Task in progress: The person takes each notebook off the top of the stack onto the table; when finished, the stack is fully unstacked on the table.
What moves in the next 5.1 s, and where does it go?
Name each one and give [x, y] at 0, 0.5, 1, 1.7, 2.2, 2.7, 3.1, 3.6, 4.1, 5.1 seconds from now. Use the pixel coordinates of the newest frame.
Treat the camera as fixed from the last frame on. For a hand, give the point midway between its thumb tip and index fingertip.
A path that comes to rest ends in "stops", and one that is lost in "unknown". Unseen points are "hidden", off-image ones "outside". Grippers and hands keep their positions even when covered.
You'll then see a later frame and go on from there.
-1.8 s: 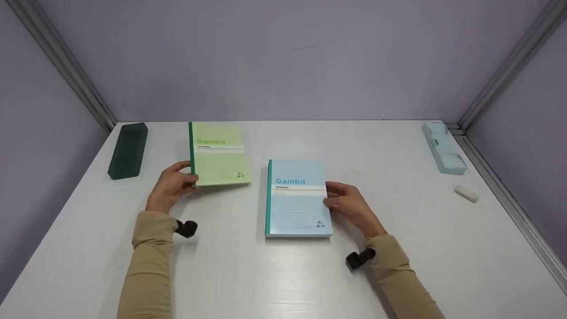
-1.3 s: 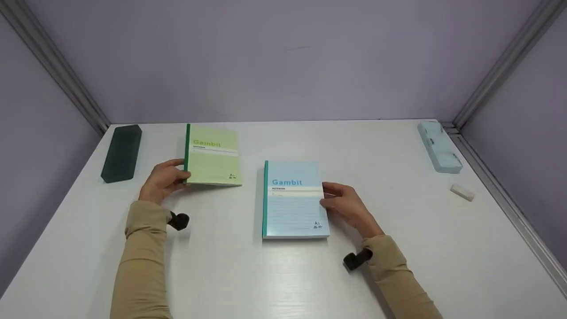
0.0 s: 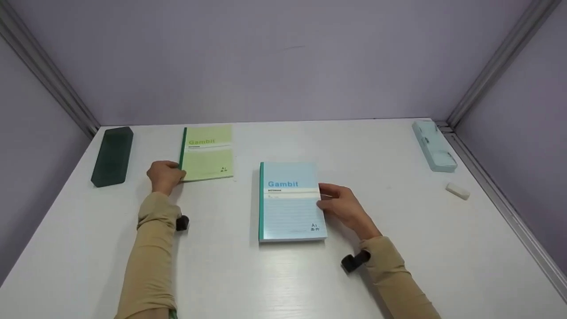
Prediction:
left hand: [182, 168] [182, 167] [182, 167] [252, 188] [265, 202] [265, 203] [266, 203] [266, 202] [263, 203] [251, 207]

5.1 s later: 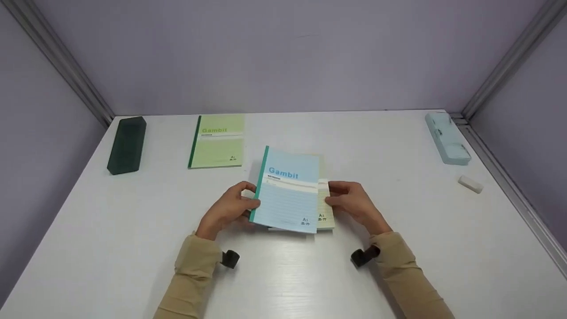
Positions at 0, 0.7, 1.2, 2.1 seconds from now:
blue Gambit notebook: [289, 190] [286, 163] [285, 138] [286, 126]
left hand: [260, 196] [260, 170] [261, 149] [267, 135]

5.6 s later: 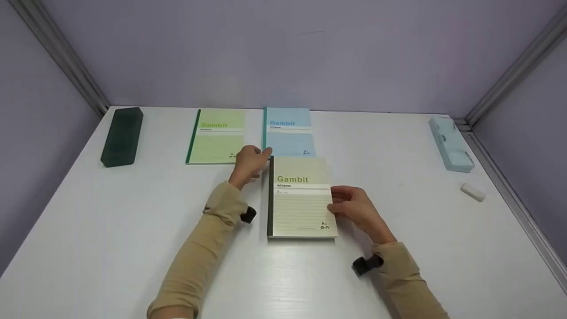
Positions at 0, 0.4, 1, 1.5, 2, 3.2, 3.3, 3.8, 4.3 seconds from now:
beige Gambit notebook: [301, 196] [301, 196] [301, 196] [305, 197] [306, 196] [316, 193] [318, 189] [332, 167] [357, 140]

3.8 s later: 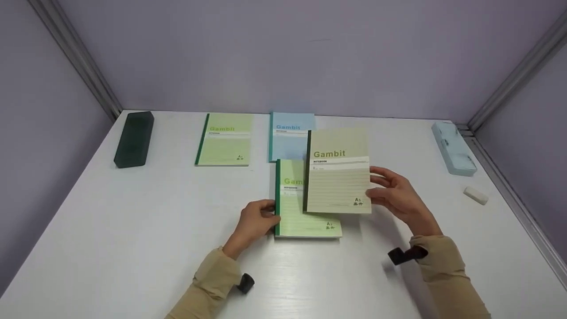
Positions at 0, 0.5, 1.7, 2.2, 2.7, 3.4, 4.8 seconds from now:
beige Gambit notebook: [338, 169] [362, 143] [364, 139] [362, 142] [357, 141] stops
right hand: [365, 179] [386, 154] [386, 143] [385, 147] [380, 147] [378, 146] [339, 190]

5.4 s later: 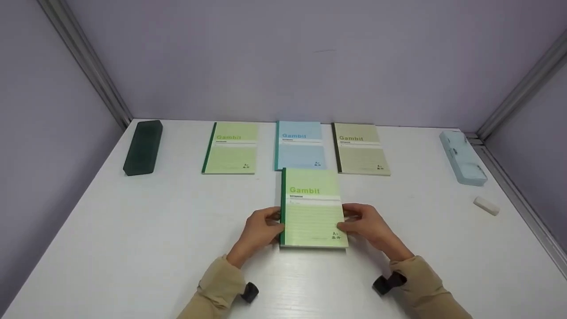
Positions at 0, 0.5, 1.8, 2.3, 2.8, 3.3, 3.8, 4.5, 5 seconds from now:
green Gambit notebook: [313, 206] [314, 206] [318, 207] [321, 204] [345, 182] [381, 161] [414, 150] [427, 155] [427, 155]
right hand: [338, 214] [339, 215] [345, 221] [350, 219] [373, 196] [409, 176] [442, 166] [452, 168] [448, 166]

